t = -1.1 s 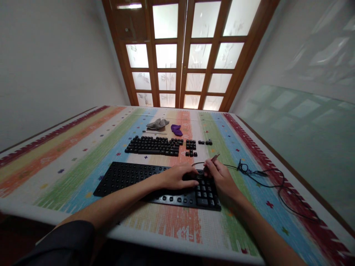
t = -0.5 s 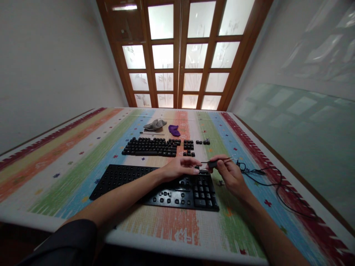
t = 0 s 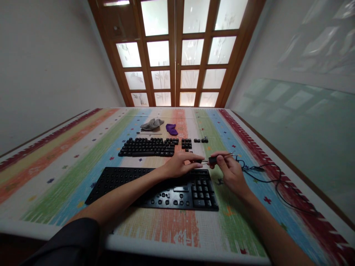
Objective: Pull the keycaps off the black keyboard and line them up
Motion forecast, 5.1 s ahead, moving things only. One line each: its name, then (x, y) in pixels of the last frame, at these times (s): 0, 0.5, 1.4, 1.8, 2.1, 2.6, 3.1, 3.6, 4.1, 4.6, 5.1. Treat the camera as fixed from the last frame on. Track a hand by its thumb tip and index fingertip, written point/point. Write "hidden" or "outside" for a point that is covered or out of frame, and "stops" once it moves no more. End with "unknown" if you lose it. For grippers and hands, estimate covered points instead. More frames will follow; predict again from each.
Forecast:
wire keycap puller with black handle: (213, 160) (213, 160) (211, 160) (211, 165) (210, 169) (211, 170) (201, 179) (204, 167) (210, 164) (215, 162) (216, 159)
black keycap: (198, 162) (197, 146) hidden hidden hidden (196, 144) stops
black keycap: hidden hidden hidden hidden hidden hidden hidden hidden (192, 167) (195, 164) (198, 162)
left hand: (202, 167)/(206, 161) (198, 149)/(201, 147) (197, 146)/(199, 147) (197, 145)/(198, 144) (198, 146)/(199, 147) (195, 178)/(195, 177) (194, 181)/(196, 177) (194, 181)/(196, 178) (203, 183)/(203, 160) (203, 172)/(202, 160) (203, 159)/(200, 155)
right hand: (218, 156)/(212, 157) (216, 154)/(211, 157) (212, 157)/(208, 161) (209, 162)/(208, 169) (207, 167)/(208, 177) (207, 167)/(209, 177) (197, 182)/(198, 185) (198, 167)/(203, 175) (212, 160)/(209, 163) (220, 159)/(213, 161) (221, 159)/(215, 159)

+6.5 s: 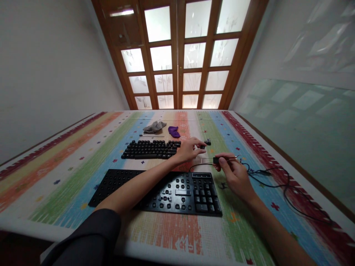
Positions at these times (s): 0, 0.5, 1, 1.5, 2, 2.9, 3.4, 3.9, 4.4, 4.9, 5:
wire keycap puller with black handle: (217, 161) (216, 162) (216, 163) (216, 172) (212, 176) (216, 169) (224, 159) (228, 155) (230, 154) (228, 155) (228, 155)
black keycap: hidden hidden hidden hidden hidden hidden (204, 160) (211, 150) (205, 142) hidden hidden
left hand: (205, 151)/(206, 146) (205, 147)/(206, 146) (205, 148)/(204, 145) (204, 178)/(204, 177) (203, 187)/(206, 185) (207, 187)/(209, 178) (212, 165)/(210, 158) (214, 152)/(213, 151) (213, 144)/(211, 143) (209, 149)/(208, 147) (209, 148)/(207, 147)
right hand: (220, 158)/(215, 158) (218, 159)/(213, 160) (218, 160)/(214, 162) (213, 171)/(220, 184) (208, 178)/(213, 186) (217, 163)/(214, 168) (230, 159)/(223, 157) (233, 153)/(227, 151) (237, 148)/(230, 150) (234, 150)/(228, 151) (233, 150)/(227, 151)

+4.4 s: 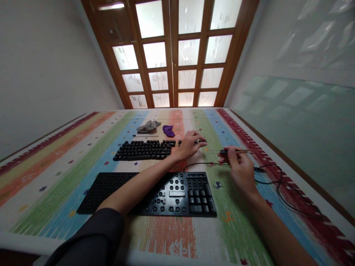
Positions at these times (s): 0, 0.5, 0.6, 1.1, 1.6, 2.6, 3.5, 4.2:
wire keycap puller with black handle: (224, 153) (222, 155) (221, 155) (220, 158) (202, 180) (205, 170) (207, 177) (202, 187)
black keycap: hidden hidden hidden hidden hidden (193, 176) (195, 148) hidden
left hand: (207, 143)/(206, 142) (204, 147)/(203, 146) (204, 147)/(202, 146) (202, 143)/(201, 143) (192, 184)/(194, 184) (193, 188)/(195, 176) (194, 150)/(197, 149) (193, 150)/(197, 149)
right hand: (230, 147)/(224, 149) (227, 149)/(222, 151) (226, 149)/(221, 151) (223, 152)/(218, 156) (198, 181)/(198, 188) (206, 166)/(202, 172) (203, 178)/(205, 185) (196, 192)/(198, 195)

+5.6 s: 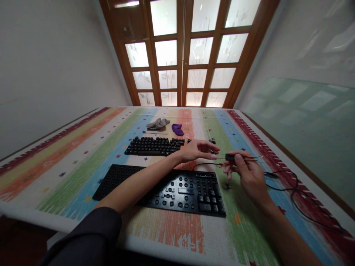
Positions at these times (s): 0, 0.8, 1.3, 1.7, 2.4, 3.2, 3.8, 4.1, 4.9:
wire keycap puller with black handle: (230, 157) (232, 159) (229, 160) (226, 161) (223, 163) (221, 174) (224, 176) (219, 178) (222, 171)
black keycap: hidden (213, 156) (211, 155) (204, 149) (205, 142) hidden hidden (206, 150) (206, 150)
left hand: (217, 160)/(219, 152) (218, 160)/(219, 157) (217, 159)/(220, 152) (207, 153)/(210, 151) (208, 145)/(209, 144) (209, 149)/(208, 151) (215, 154)/(210, 155) (215, 172)/(210, 173) (208, 178)/(217, 178)
right hand: (235, 156)/(229, 155) (234, 154)/(231, 156) (229, 155)/(227, 158) (228, 157)/(225, 159) (224, 159)/(219, 161) (218, 173)/(223, 186) (218, 176)/(230, 190) (213, 180)/(222, 194) (218, 166)/(218, 175)

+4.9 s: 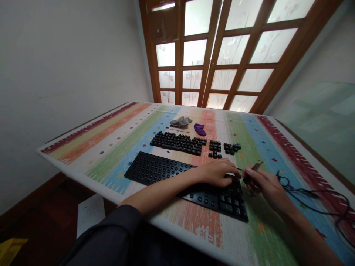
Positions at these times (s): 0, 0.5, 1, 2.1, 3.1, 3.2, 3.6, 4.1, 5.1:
wire keycap puller with black handle: (249, 175) (262, 173) (265, 171) (262, 169) (260, 168) (259, 169) (254, 171) (234, 188) (246, 175)
black keycap: hidden (244, 173) (242, 170) (237, 157) (237, 154) stops
left hand: (230, 180)/(241, 181) (250, 183)/(256, 170) (246, 174)/(250, 172) (243, 164)/(243, 158) (240, 156)/(239, 155) (239, 155)/(237, 156) (240, 155)/(237, 153) (231, 176)/(231, 177) (233, 172)/(235, 172)
right hand: (245, 169)/(243, 179) (267, 165)/(260, 170) (272, 165)/(264, 169) (268, 165)/(260, 166) (265, 164)/(256, 166) (264, 164)/(255, 167) (257, 167)/(249, 172) (228, 188)/(234, 203) (246, 166)/(241, 174)

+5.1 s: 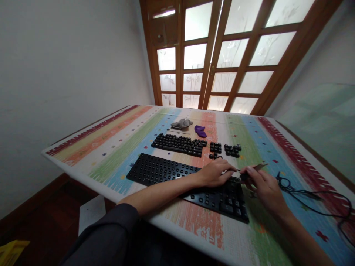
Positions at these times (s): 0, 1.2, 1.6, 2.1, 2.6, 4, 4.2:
wire keycap puller with black handle: (246, 175) (256, 171) (259, 169) (259, 170) (256, 170) (238, 186) (239, 190)
black keycap: hidden (237, 168) (234, 152) (230, 150) hidden (230, 156) (230, 156)
left hand: (234, 173)/(236, 173) (239, 174)/(238, 169) (239, 158)/(236, 153) (234, 154)/(233, 151) (230, 158)/(228, 160) (228, 177)/(227, 178) (227, 177)/(227, 178)
right hand: (246, 167)/(241, 175) (262, 164)/(253, 168) (264, 163)/(255, 167) (263, 164)/(254, 168) (260, 165)/(252, 170) (233, 187)/(236, 197) (232, 193)/(234, 198)

